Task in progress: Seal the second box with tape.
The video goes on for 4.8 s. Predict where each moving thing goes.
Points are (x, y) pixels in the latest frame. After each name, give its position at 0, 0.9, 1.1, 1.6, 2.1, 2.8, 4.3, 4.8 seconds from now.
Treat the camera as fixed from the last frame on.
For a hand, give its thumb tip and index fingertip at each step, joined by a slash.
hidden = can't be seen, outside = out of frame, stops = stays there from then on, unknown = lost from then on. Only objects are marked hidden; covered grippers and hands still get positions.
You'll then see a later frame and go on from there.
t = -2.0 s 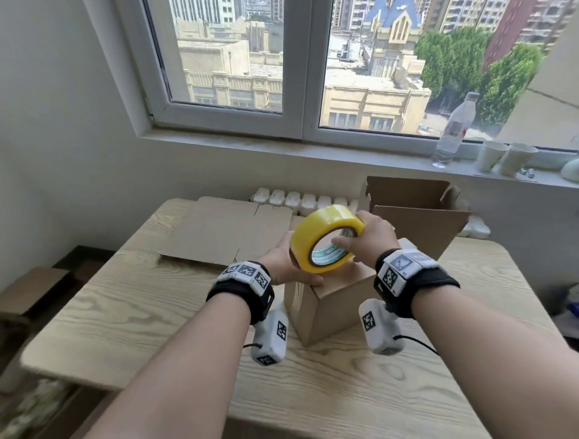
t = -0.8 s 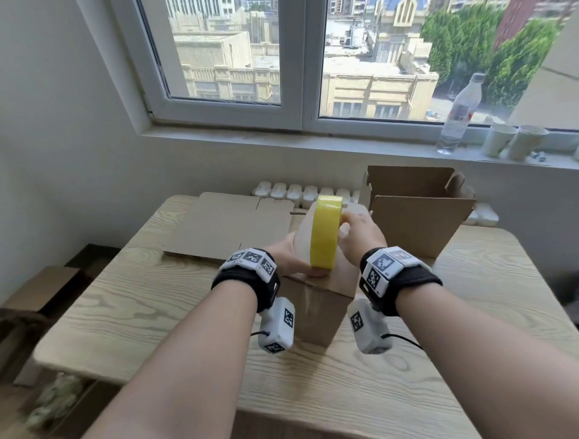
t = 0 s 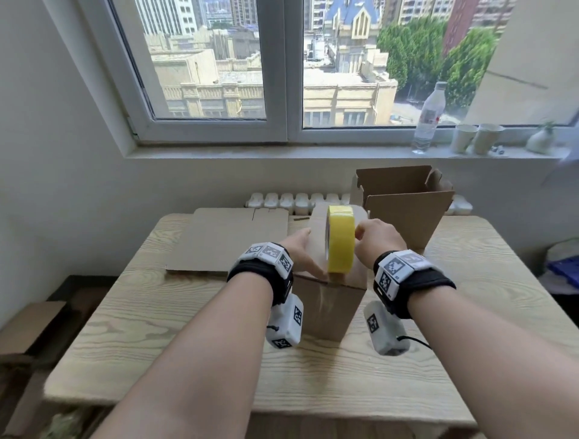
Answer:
yellow tape roll: (339, 239) (347, 239) (347, 239) (347, 239) (347, 239) (347, 239) (337, 229) (336, 228)
black-handled scissors: hidden hidden (254, 326) (254, 326) (253, 322) (279, 345) (397, 273) (377, 265)
brown cardboard box: (330, 285) (330, 272) stops
left hand: (326, 280)/(311, 234) (270, 303)/(269, 270) (240, 311)/(244, 286) (207, 323)/(212, 312) (208, 335)/(214, 327) (211, 336)/(219, 331) (342, 261)/(341, 247) (340, 258)/(335, 247)
right hand: (357, 237)/(353, 237) (331, 313)/(335, 320) (297, 320)/(299, 320) (241, 325)/(241, 326) (235, 347)/(247, 341) (263, 350)/(269, 345) (414, 293)/(405, 284) (390, 273)/(375, 266)

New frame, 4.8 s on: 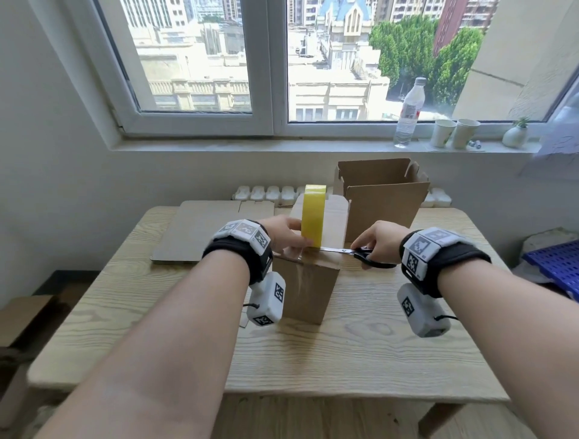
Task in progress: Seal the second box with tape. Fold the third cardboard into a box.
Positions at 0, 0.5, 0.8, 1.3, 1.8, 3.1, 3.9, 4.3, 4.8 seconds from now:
yellow tape roll: (313, 215) (308, 210) (303, 208) (268, 197) (198, 263) (184, 311) (180, 309) stops
black-handled scissors: (355, 253) (355, 253) (355, 247) (341, 229) (243, 242) (210, 313) (205, 299) (203, 292) (203, 292)
left hand: (315, 243)/(312, 233) (309, 231)/(310, 222) (304, 228)/(307, 222) (274, 219)/(272, 208) (181, 272)/(188, 259) (158, 325)/(155, 306) (228, 236)/(235, 229) (303, 231)/(278, 219) (270, 261)/(275, 246)
right hand: (362, 257)/(349, 251) (362, 254)/(351, 250) (362, 254)/(353, 244) (347, 237)/(340, 230) (235, 248)/(240, 239) (216, 322)/(219, 322) (270, 226)/(266, 229) (339, 232)/(350, 219) (325, 221)/(348, 211)

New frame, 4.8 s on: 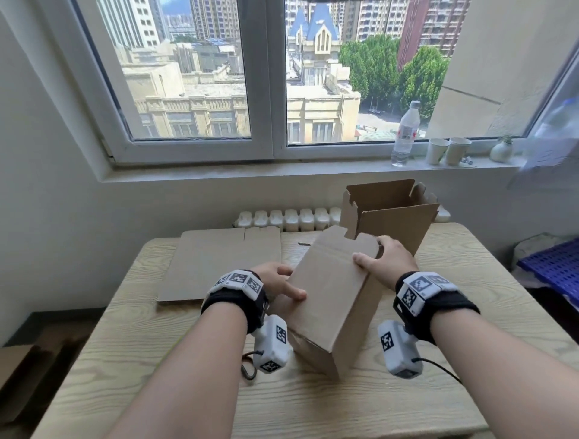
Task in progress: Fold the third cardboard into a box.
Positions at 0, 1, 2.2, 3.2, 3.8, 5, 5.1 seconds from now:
brown cardboard box: (331, 299) (378, 294) (409, 245) (411, 239) stops
brown cardboard box blank: (222, 261) (222, 261) (222, 261) (222, 261) (224, 260) (227, 241) (219, 238)
left hand: (304, 301)/(306, 284) (340, 283)/(333, 274) (364, 224)/(356, 222) (196, 278)/(200, 272) (182, 280)/(174, 271) (164, 236)/(171, 254) (163, 234)/(170, 250)
right hand: (355, 254)/(375, 241) (366, 302)/(358, 296) (394, 236)/(392, 237) (264, 274)/(262, 275) (264, 278)/(270, 269) (262, 247)/(280, 219) (259, 229)/(272, 196)

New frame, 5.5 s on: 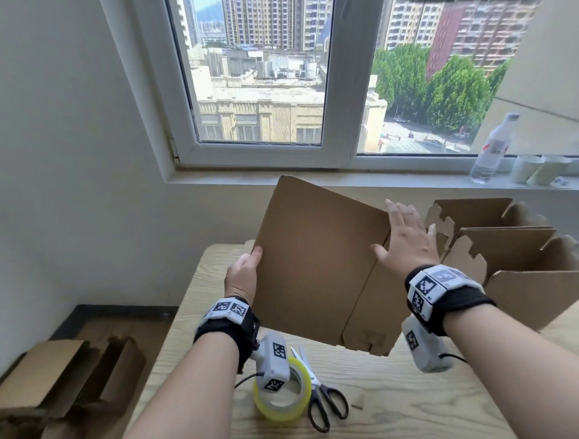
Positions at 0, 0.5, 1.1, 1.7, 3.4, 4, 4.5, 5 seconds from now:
brown cardboard box blank: (327, 267) (373, 280) (445, 343) (458, 362) (422, 331) (408, 316) stops
left hand: (258, 249)/(265, 259) (323, 241)/(296, 229) (399, 265)/(332, 260) (391, 278)/(344, 270) (342, 265)/(325, 275) unknown
right hand: (374, 241)/(392, 198) (428, 250)/(416, 241) (488, 296)/(457, 286) (448, 294)/(460, 311) (504, 304)/(466, 286) (478, 279)/(473, 293) (472, 298)/(461, 305) (476, 265)/(446, 286)

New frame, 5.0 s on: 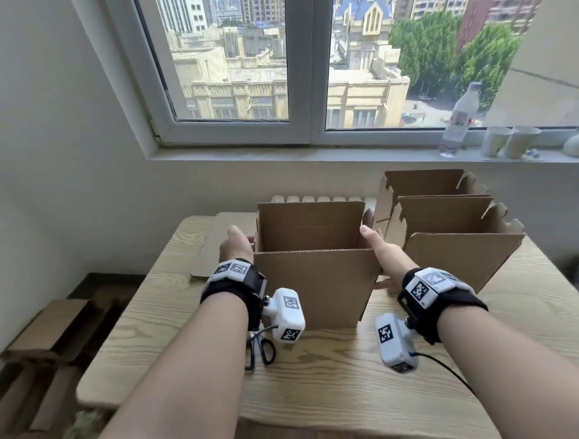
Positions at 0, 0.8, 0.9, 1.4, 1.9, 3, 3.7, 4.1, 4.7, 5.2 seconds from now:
brown cardboard box blank: (315, 264) (317, 264) (317, 264) (317, 260) (320, 258) (318, 269) (330, 259) (332, 286) (335, 295) (336, 294)
left hand: (234, 232)/(254, 241) (255, 268)/(267, 255) (256, 274)/(266, 264) (263, 314)/(264, 306) (261, 312)/(261, 303) (266, 231)/(261, 259) (271, 206)/(258, 224) (275, 226)/(267, 242) (272, 243)/(271, 235) (278, 252)/(280, 243)
right hand: (360, 220)/(363, 246) (353, 289)/(353, 268) (355, 294)/(351, 275) (355, 318)/(352, 304) (357, 323)/(353, 313) (360, 243)/(364, 261) (388, 211)/(390, 234) (400, 225)/(409, 245) (404, 252)/(403, 245) (379, 266)/(384, 228)

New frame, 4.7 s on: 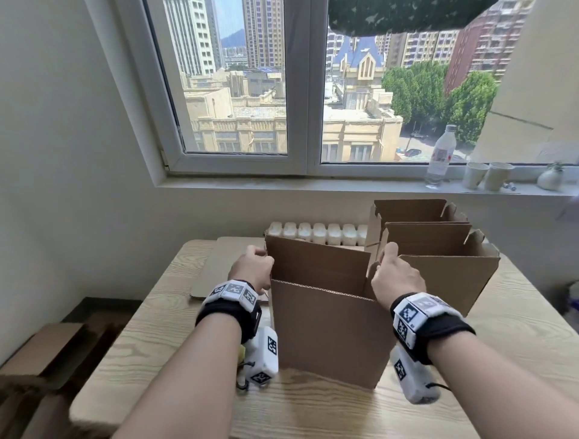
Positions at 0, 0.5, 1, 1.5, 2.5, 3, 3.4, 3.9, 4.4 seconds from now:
left hand: (269, 260)/(268, 254) (274, 269)/(276, 261) (299, 286)/(292, 264) (286, 294)/(287, 265) (285, 300)/(286, 268) (297, 297)/(290, 279) (308, 298)/(292, 283) (316, 282)/(292, 294) (299, 282)/(286, 281)
right hand: (387, 269)/(387, 263) (366, 283)/(371, 249) (360, 291)/(369, 250) (374, 270)/(383, 254) (374, 290)/(369, 289) (371, 289)/(369, 290) (368, 279)/(364, 289) (375, 262)/(372, 283) (363, 279)/(366, 287)

